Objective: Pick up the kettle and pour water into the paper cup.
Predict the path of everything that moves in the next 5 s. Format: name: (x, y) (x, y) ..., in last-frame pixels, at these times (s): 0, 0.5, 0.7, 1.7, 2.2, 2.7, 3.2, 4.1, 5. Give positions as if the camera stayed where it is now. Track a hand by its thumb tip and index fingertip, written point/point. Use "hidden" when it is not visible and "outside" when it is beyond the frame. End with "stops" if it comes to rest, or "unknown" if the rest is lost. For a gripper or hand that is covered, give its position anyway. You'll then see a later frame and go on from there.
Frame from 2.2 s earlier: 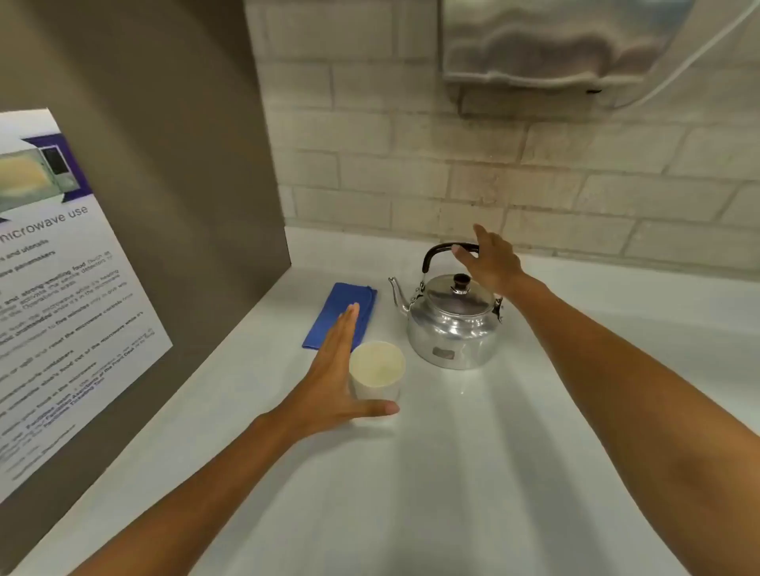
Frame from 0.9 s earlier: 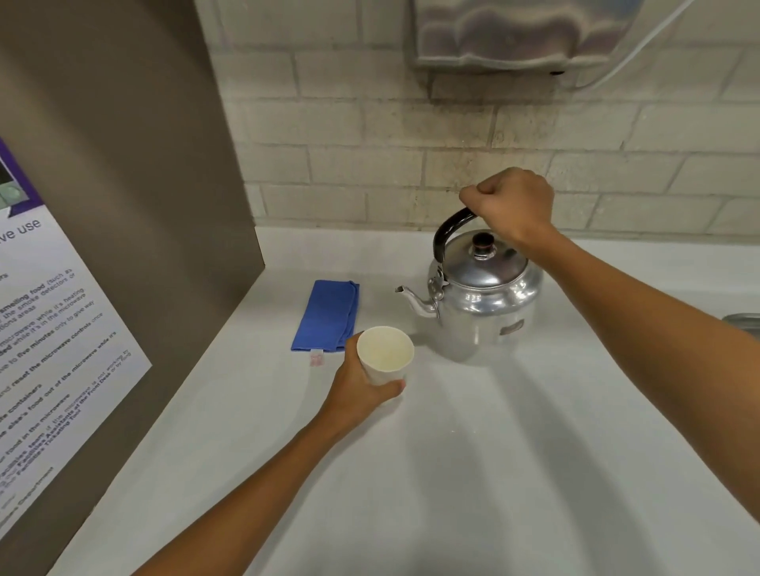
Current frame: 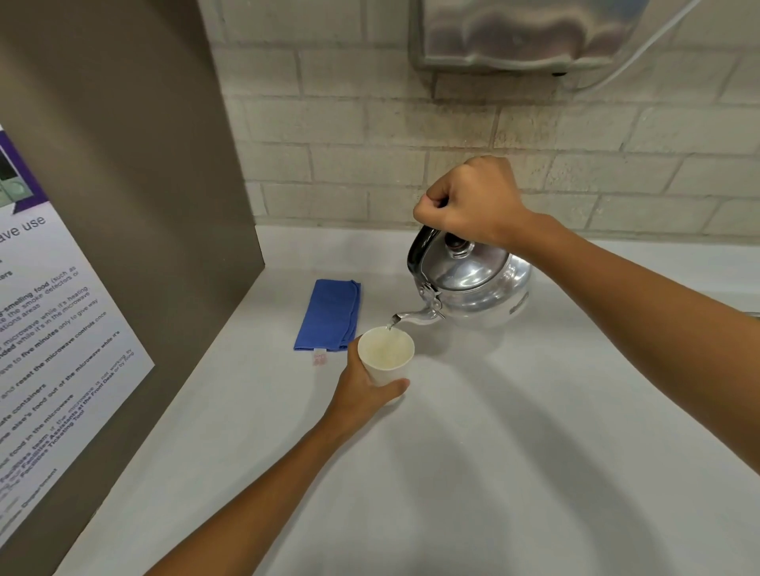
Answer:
silver kettle with black handle: (471, 274) (470, 274) (468, 273) (473, 265) (474, 260) (475, 259) (474, 263) (463, 296) (446, 296)
right hand: (436, 201)/(459, 210) (427, 205)/(451, 215) (422, 204)/(448, 210) (422, 204)/(447, 212) (419, 201)/(447, 209) (419, 202)/(446, 209) (421, 206)/(449, 213) (465, 194)/(481, 221) (441, 203)/(456, 233)

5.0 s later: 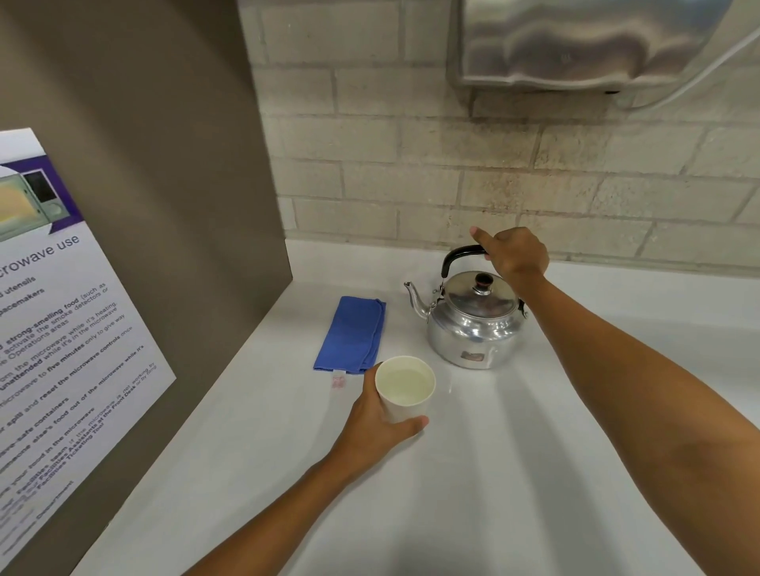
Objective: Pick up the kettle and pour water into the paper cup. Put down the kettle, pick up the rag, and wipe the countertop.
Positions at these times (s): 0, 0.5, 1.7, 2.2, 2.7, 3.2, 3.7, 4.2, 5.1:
blue folded rag: (351, 335) (351, 335) (356, 332) (358, 361) (367, 378) (369, 381) (369, 388) (335, 434) (361, 534)
left hand: (428, 420)/(394, 365) (428, 419)/(394, 364) (361, 331)/(361, 305) (364, 378)/(370, 347) (371, 388)/(385, 356) (377, 383)/(396, 358) (378, 386)/(393, 365) (348, 438)/(354, 400) (381, 529)/(371, 474)
right hand: (474, 226)/(489, 258) (473, 229)/(483, 266) (432, 397)/(435, 373) (430, 404)/(440, 369) (429, 404)/(439, 368) (430, 401)/(442, 366) (440, 400)/(444, 363) (442, 403)/(445, 369) (446, 415)/(449, 382)

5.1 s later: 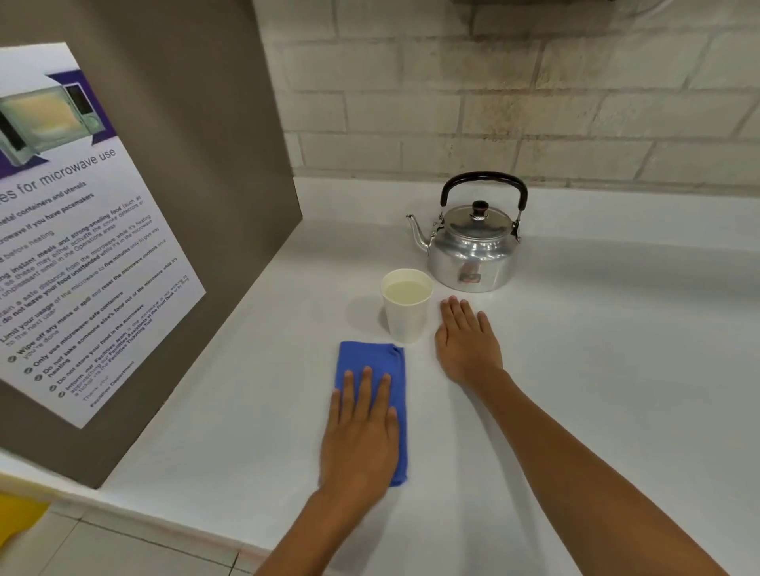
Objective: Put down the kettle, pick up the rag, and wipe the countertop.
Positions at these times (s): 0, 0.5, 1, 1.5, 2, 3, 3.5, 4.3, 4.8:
blue folded rag: (370, 407) (413, 419) (467, 403) (484, 364) (491, 355) (509, 345) (516, 398) (342, 392) (317, 356)
left hand: (387, 404)/(378, 363) (436, 412)/(421, 370) (453, 396)/(443, 354) (366, 361)/(350, 330) (368, 360)/(349, 328) (369, 360)/(351, 328) (369, 360)/(350, 329) (313, 343)/(308, 322) (325, 341)/(320, 311)
right hand: (444, 324)/(449, 297) (448, 325)/(450, 299) (454, 360)/(453, 332) (448, 350)/(463, 318) (467, 347)/(461, 309) (490, 340)/(481, 307) (488, 383)/(490, 340) (295, 383)/(307, 334) (322, 348)/(313, 331)

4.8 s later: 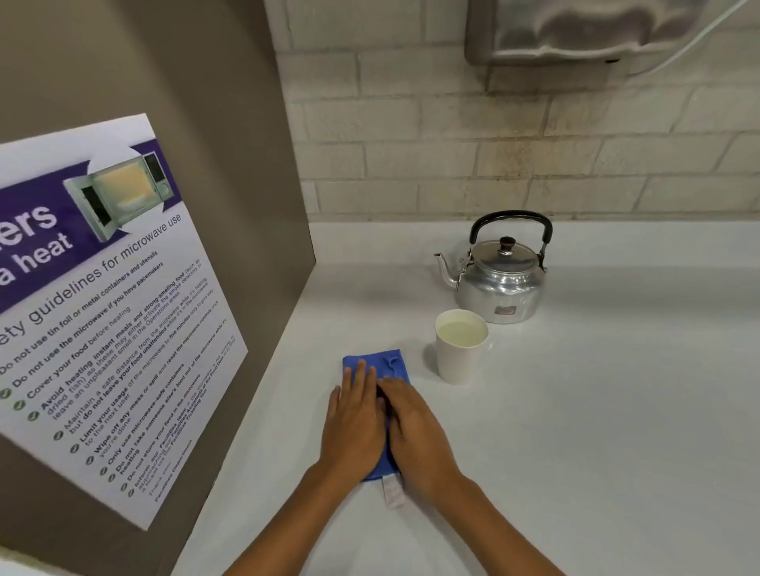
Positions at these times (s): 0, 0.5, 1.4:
blue folded rag: (375, 410) (387, 379) (383, 303)
left hand: (380, 392)/(368, 360) (401, 366)/(382, 336) (386, 291)/(383, 279)
right hand: (385, 401)/(370, 383) (508, 372)/(500, 341) (484, 347)/(480, 321)

